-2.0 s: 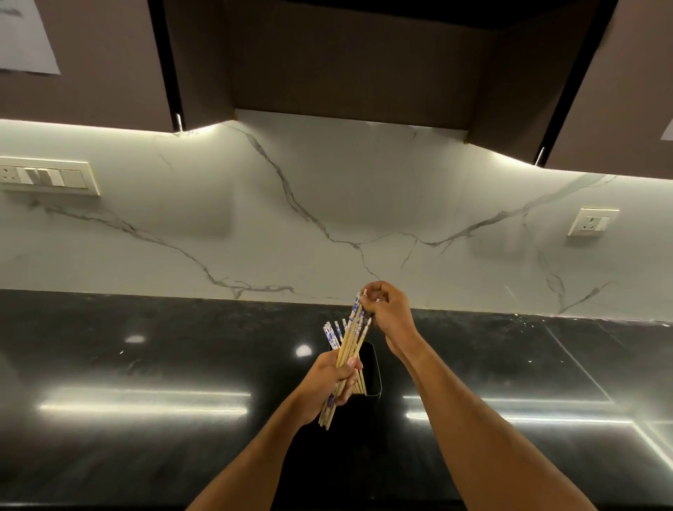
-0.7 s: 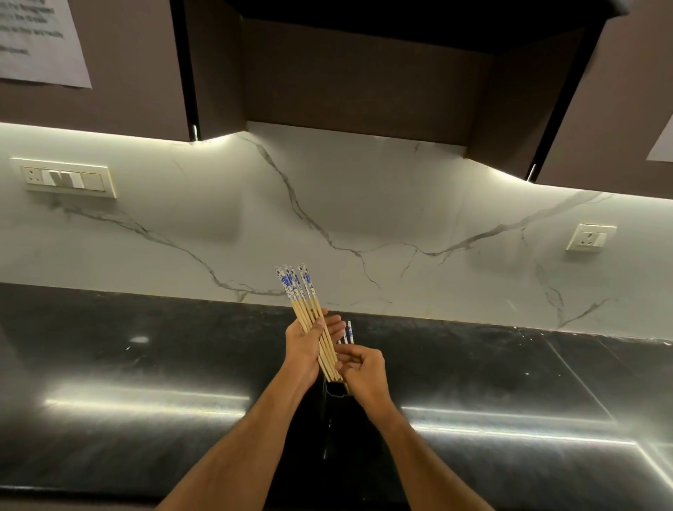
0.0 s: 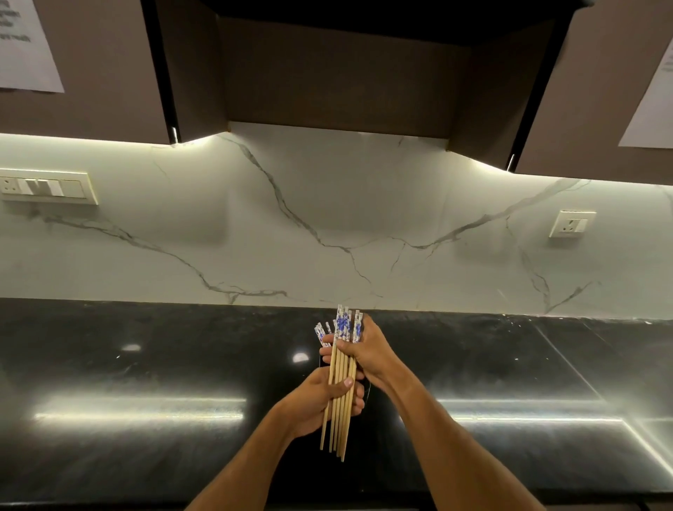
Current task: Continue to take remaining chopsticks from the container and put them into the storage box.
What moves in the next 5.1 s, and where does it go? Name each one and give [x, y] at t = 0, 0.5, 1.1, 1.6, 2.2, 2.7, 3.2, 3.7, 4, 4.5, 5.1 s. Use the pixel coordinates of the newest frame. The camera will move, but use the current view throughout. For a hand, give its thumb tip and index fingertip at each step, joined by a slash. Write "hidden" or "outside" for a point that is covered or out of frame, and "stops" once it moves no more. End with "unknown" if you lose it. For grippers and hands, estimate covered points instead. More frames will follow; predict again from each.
large bunch of wooden chopsticks with blue-white tops: [342, 381] [349, 389] [348, 397] [343, 402] [331, 438] [353, 483] outside outside outside outside outside
left hand: [354, 381]/[362, 378] [359, 384]/[368, 384] [354, 389]/[366, 394] [352, 409]/[359, 409] [340, 451]/[347, 452] [353, 497]/[358, 483] outside outside outside outside outside
right hand: [335, 340]/[341, 319] [341, 349]/[347, 315] [344, 358]/[350, 322] [342, 358]/[350, 325] [346, 395]/[344, 383] [367, 434]/[370, 421] outside outside outside outside outside

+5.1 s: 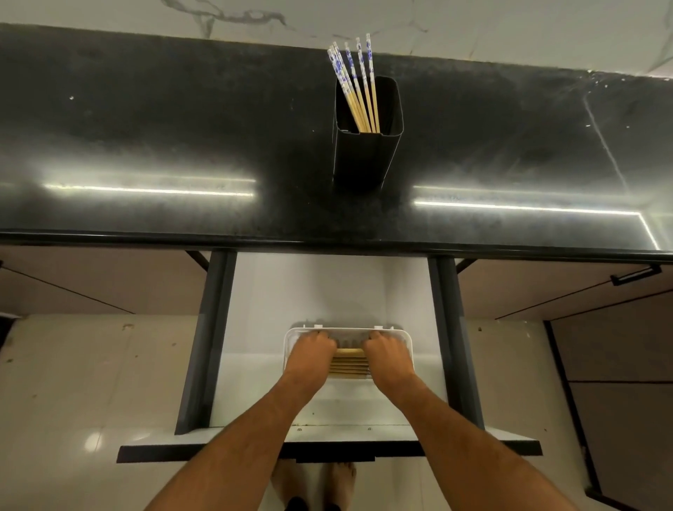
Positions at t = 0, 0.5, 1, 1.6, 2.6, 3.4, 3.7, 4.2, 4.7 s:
white plastic storage box: [348, 354] [348, 354] [348, 354] [347, 354] [347, 356] [343, 387] [343, 387] hidden hidden
left hand: [328, 353]/[328, 346] [322, 351]/[328, 331] [304, 320]/[308, 309] [285, 325]/[297, 337] [283, 333]/[297, 341] [318, 233]/[299, 198] [338, 132]/[317, 92] [355, 66]/[355, 53] [339, 69]/[342, 68]
right hand: [367, 362]/[369, 350] [368, 367]/[369, 344] [428, 319]/[422, 320] [418, 326]/[400, 340] [411, 328]/[400, 337] [389, 245]/[415, 219] [390, 159]/[422, 123] [369, 77]/[378, 59] [340, 92]/[346, 63]

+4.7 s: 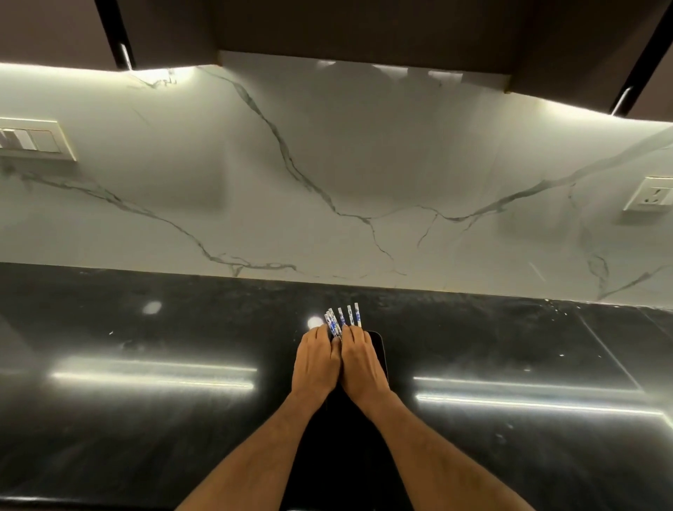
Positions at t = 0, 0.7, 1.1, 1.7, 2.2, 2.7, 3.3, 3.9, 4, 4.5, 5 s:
small bunch of wooden chopsticks with blue-white tops: [345, 329] [349, 340] [352, 343] [374, 316] [380, 337] [382, 344] [386, 349] [379, 367] [372, 377] [327, 478] outside
left hand: [333, 335]/[336, 330] [334, 339]/[343, 335] [338, 337]/[347, 335] [377, 326]/[386, 333] [384, 353]/[395, 360] [386, 366]/[398, 366] [391, 375]/[402, 374] [382, 400]/[387, 400] [371, 417]/[377, 415] outside/[299, 510] outside
right hand: [333, 350]/[339, 325] [341, 339]/[340, 338] [346, 335]/[349, 326] [370, 296]/[410, 228] [384, 303]/[403, 244] [395, 304]/[408, 256] [402, 313]/[425, 263] [409, 342]/[428, 300] [401, 356]/[424, 311] outside/[335, 478] outside

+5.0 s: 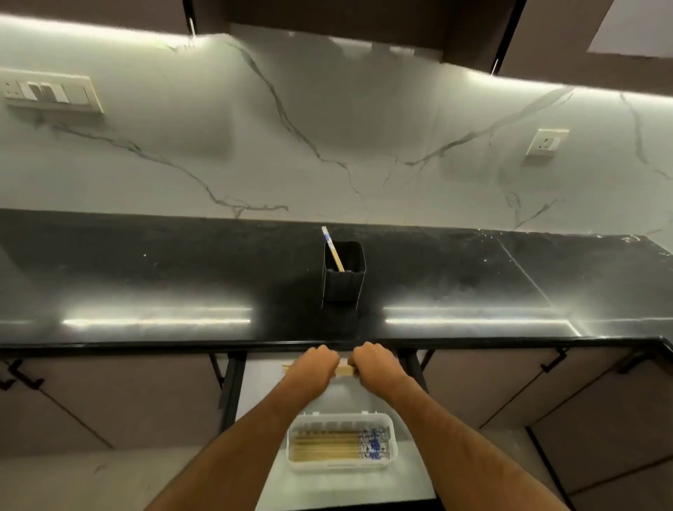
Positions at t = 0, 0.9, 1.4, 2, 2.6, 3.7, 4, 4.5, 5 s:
small bunch of wooden chopsticks with blue-white tops: [339, 370] [337, 440] [339, 447] hidden hidden hidden hidden hidden hidden
pair of wooden chopsticks with blue-white tops: [335, 255] [335, 255] [335, 255] [335, 255] [335, 255] [335, 255] [335, 255] [339, 239] [353, 212]
left hand: [324, 371]/[327, 369] [309, 438]/[312, 441] [311, 449]/[314, 450] [296, 416]/[297, 409] [284, 431]/[293, 440] [332, 237]/[330, 234] [327, 241]/[328, 241] [332, 242]/[336, 239] [344, 231]/[350, 236]
right hand: [359, 369]/[355, 371] [359, 442]/[356, 442] [359, 449]/[355, 448] [395, 407]/[391, 411] [399, 416]/[393, 434] [340, 235]/[347, 224] [337, 241]/[338, 238] [340, 244]/[342, 228] [352, 216]/[370, 192]

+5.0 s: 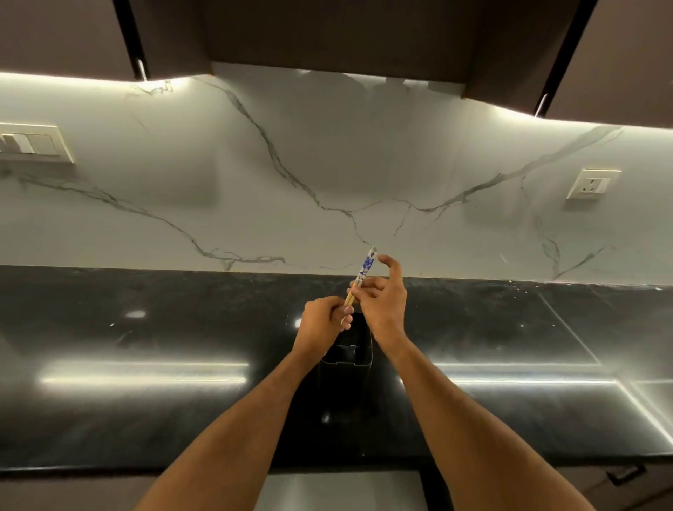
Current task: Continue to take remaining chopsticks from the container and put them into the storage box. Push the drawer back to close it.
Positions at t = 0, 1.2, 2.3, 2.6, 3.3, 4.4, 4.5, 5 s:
pair of wooden chopsticks with blue-white tops: [353, 292] outside outside outside hidden hidden hidden hidden
left hand: [345, 307]/[351, 315] outside outside outside outside outside outside outside
right hand: [354, 289]/[378, 258] outside outside outside outside outside outside outside

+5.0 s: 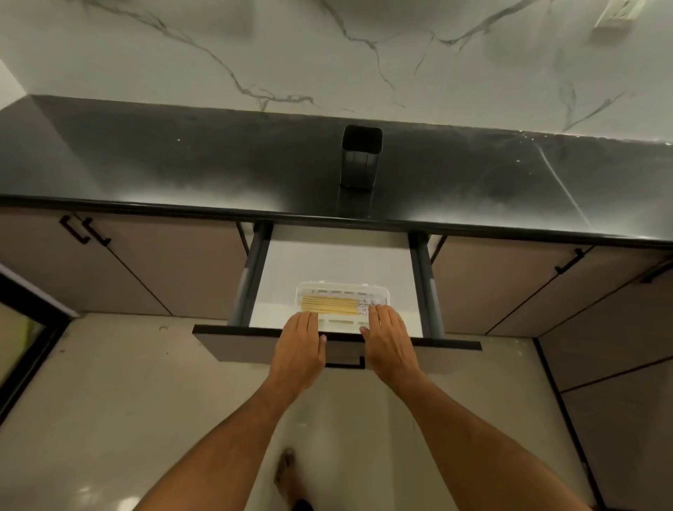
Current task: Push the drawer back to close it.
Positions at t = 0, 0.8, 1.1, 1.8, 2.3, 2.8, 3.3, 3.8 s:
white plastic storage box: [342, 305] [342, 305] [342, 305] [342, 251] hidden hidden hidden hidden
brown-fronted drawer with white interior and black handle: [339, 286] [339, 286] [336, 289] [337, 252] [339, 247] stops
left hand: [322, 336]/[317, 318] [328, 391]/[332, 371] [340, 384]/[344, 365] [331, 312]/[339, 296] [335, 275]/[339, 258] [333, 258]/[337, 253] [335, 264]/[335, 256] [338, 230]/[329, 204]
right hand: [364, 327]/[370, 309] [348, 388]/[342, 377] [346, 382]/[342, 370] [349, 304]/[345, 305] [346, 272]/[344, 268] [349, 258]/[346, 255] [345, 264]/[343, 259] [350, 230]/[360, 210]

